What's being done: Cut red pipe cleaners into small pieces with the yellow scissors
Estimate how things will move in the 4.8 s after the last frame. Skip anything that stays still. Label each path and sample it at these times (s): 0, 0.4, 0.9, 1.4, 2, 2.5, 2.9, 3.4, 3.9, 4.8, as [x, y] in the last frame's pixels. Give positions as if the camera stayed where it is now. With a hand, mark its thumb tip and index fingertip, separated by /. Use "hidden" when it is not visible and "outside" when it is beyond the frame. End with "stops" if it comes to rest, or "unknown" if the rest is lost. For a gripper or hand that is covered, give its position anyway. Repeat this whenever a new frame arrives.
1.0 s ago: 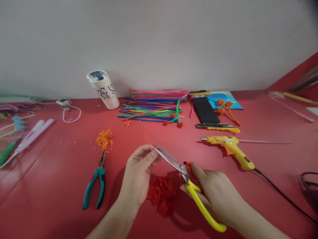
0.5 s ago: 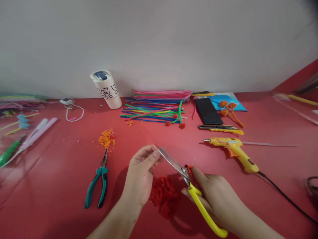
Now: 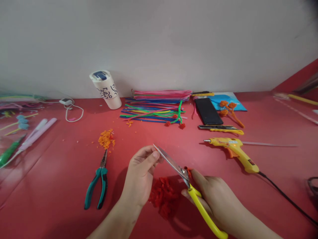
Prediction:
yellow-handled scissors: [188, 183] [188, 181] [207, 154] [198, 164] [188, 179] [189, 181] [189, 182] [192, 178] [207, 158] [185, 180]
small red pipe cleaner piece: [155, 147] [155, 148] [188, 176] [181, 170] [156, 149] [154, 148] [154, 148] [160, 150] [190, 182] [156, 147]
left hand: [158, 152]/[158, 150] [158, 152]/[157, 150] [188, 179]/[189, 185] [182, 173]/[180, 172] [157, 152]/[158, 151] [158, 153]/[157, 151] [158, 153]/[157, 149] [162, 154]/[163, 154] [191, 181]/[193, 187] [158, 151]/[158, 150]
right hand: [183, 186]/[193, 188] [183, 185]/[192, 187] [191, 170]/[188, 171] [187, 175]/[197, 179] [186, 185]/[194, 183] [186, 185]/[194, 184] [187, 185]/[194, 185] [185, 183]/[196, 187] [191, 172]/[192, 177] [185, 185]/[192, 184]

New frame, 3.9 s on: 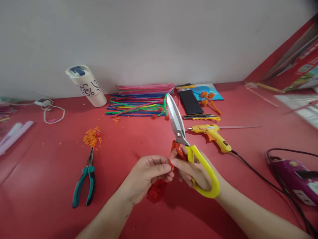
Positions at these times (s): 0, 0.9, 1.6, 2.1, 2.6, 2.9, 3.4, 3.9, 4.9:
yellow-handled scissors: [185, 142] [169, 166] [168, 167] [168, 167] [188, 139] [184, 142] [174, 157] [168, 164] [168, 165]
small red pipe cleaner piece: [171, 165] [139, 138] [135, 140] [135, 140] [163, 154] [171, 162] [149, 144] [137, 138] [135, 140]
left hand: [171, 164]/[173, 169] [141, 142]/[141, 141] [139, 142]/[141, 142] [139, 142]/[141, 142] [164, 157]/[166, 160] [171, 164]/[172, 165] [151, 147]/[149, 147] [139, 143]/[139, 141] [139, 141]/[139, 140]
right hand: [171, 157]/[173, 161] [169, 170]/[175, 169] [168, 171]/[173, 170] [166, 172]/[173, 172] [173, 152]/[173, 157] [171, 155]/[173, 160] [170, 168]/[178, 161] [169, 169]/[175, 165] [167, 170]/[175, 168]

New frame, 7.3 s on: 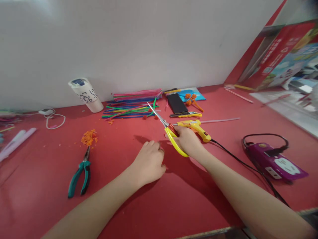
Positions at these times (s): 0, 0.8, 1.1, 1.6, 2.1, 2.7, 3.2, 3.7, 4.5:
yellow-handled scissors: [167, 128] [160, 142] [159, 139] [161, 157] [161, 156] [161, 156] [160, 156] [160, 157] [162, 134]
small red pipe cleaner piece: hidden hidden [141, 137] [130, 134] [129, 133] [127, 133] [126, 134] [127, 134] [155, 154]
left hand: [164, 163]/[162, 161] [157, 154]/[157, 156] [142, 140]/[143, 141] [131, 137]/[132, 137] [131, 137]/[132, 138] [130, 136]/[133, 139] [130, 136]/[132, 137] [130, 136]/[130, 138] [155, 153]/[157, 157]
right hand: [171, 137]/[176, 138] [155, 153]/[158, 155] [155, 150]/[165, 149] [161, 161]/[167, 159] [160, 161]/[165, 159] [160, 161]/[165, 160] [160, 160]/[166, 160] [158, 161]/[165, 161] [152, 147]/[157, 150]

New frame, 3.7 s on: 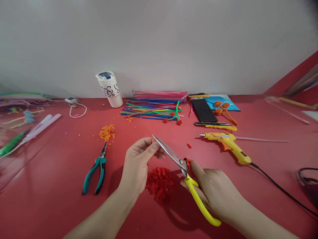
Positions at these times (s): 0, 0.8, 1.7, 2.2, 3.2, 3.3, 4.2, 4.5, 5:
yellow-handled scissors: [186, 173] [197, 148] [186, 169] [187, 171] [191, 167] [198, 156] [195, 154] [186, 166] [184, 171]
small red pipe cleaner piece: [156, 139] [185, 170] [153, 138] [155, 138] [162, 143] [172, 152] [179, 160] [157, 139] [155, 138]
left hand: [158, 143]/[159, 146] [187, 170]/[188, 174] [158, 143]/[159, 144] [158, 143]/[160, 146] [164, 146]/[164, 148] [173, 155]/[174, 158] [180, 163]/[180, 164] [158, 143]/[159, 143] [158, 142]/[160, 144]
right hand: [185, 178]/[192, 178] [184, 161]/[186, 165] [185, 175]/[190, 171] [186, 175]/[190, 171] [184, 172]/[192, 178] [187, 165]/[189, 171] [187, 165]/[192, 168] [184, 177]/[189, 170] [185, 177]/[190, 175]

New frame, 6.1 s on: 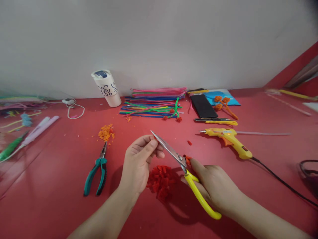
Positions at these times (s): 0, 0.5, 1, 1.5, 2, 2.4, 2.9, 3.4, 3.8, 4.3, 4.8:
yellow-handled scissors: [185, 169] [204, 140] [201, 131] [210, 130] [201, 138] [201, 138] [192, 146] [184, 145] [186, 140] [194, 133] [189, 155]
small red pipe cleaner piece: [154, 137] [183, 163] [200, 146] [177, 159] stops
small red pipe cleaner piece: hidden hidden hidden hidden hidden hidden hidden [178, 163] [173, 155] [168, 145] [162, 135]
left hand: [158, 141]/[159, 142] [186, 165]/[185, 172] [171, 151]/[171, 152] [161, 152]/[164, 148] [179, 178]/[181, 181] [175, 172]/[180, 172] [172, 159]/[174, 159] [181, 166]/[176, 156] [187, 163]/[187, 160] [189, 153]/[188, 150] [163, 139]/[162, 138]
right hand: [183, 175]/[191, 176] [189, 156]/[187, 161] [203, 144]/[212, 148] [206, 139]/[213, 145] [202, 148]/[210, 152] [201, 150]/[209, 152] [194, 161]/[198, 162] [182, 161]/[184, 162] [183, 155]/[190, 159] [190, 147]/[199, 151] [187, 165]/[194, 160]

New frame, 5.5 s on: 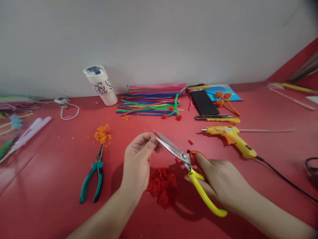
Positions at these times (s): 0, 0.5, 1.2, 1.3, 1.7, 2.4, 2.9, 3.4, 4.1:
yellow-handled scissors: [189, 166] [188, 166] [188, 166] [188, 166] [199, 157] [208, 152] [188, 163] [188, 166] [187, 166]
small red pipe cleaner piece: [156, 134] [154, 134] [154, 133] [154, 133] [178, 150] [194, 169] [156, 134] stops
left hand: [156, 138]/[159, 139] [155, 138]/[158, 141] [155, 138]/[158, 141] [155, 137]/[158, 140] [178, 152]/[180, 155] [196, 175]/[196, 176] [158, 138]/[159, 137] stops
right hand: [188, 172]/[195, 166] [188, 171]/[194, 169] [186, 175]/[194, 170] [186, 174]/[195, 170] [190, 165]/[196, 171] [195, 166]/[196, 169] [186, 173]/[192, 168] [187, 171]/[193, 168] [188, 171]/[193, 169]

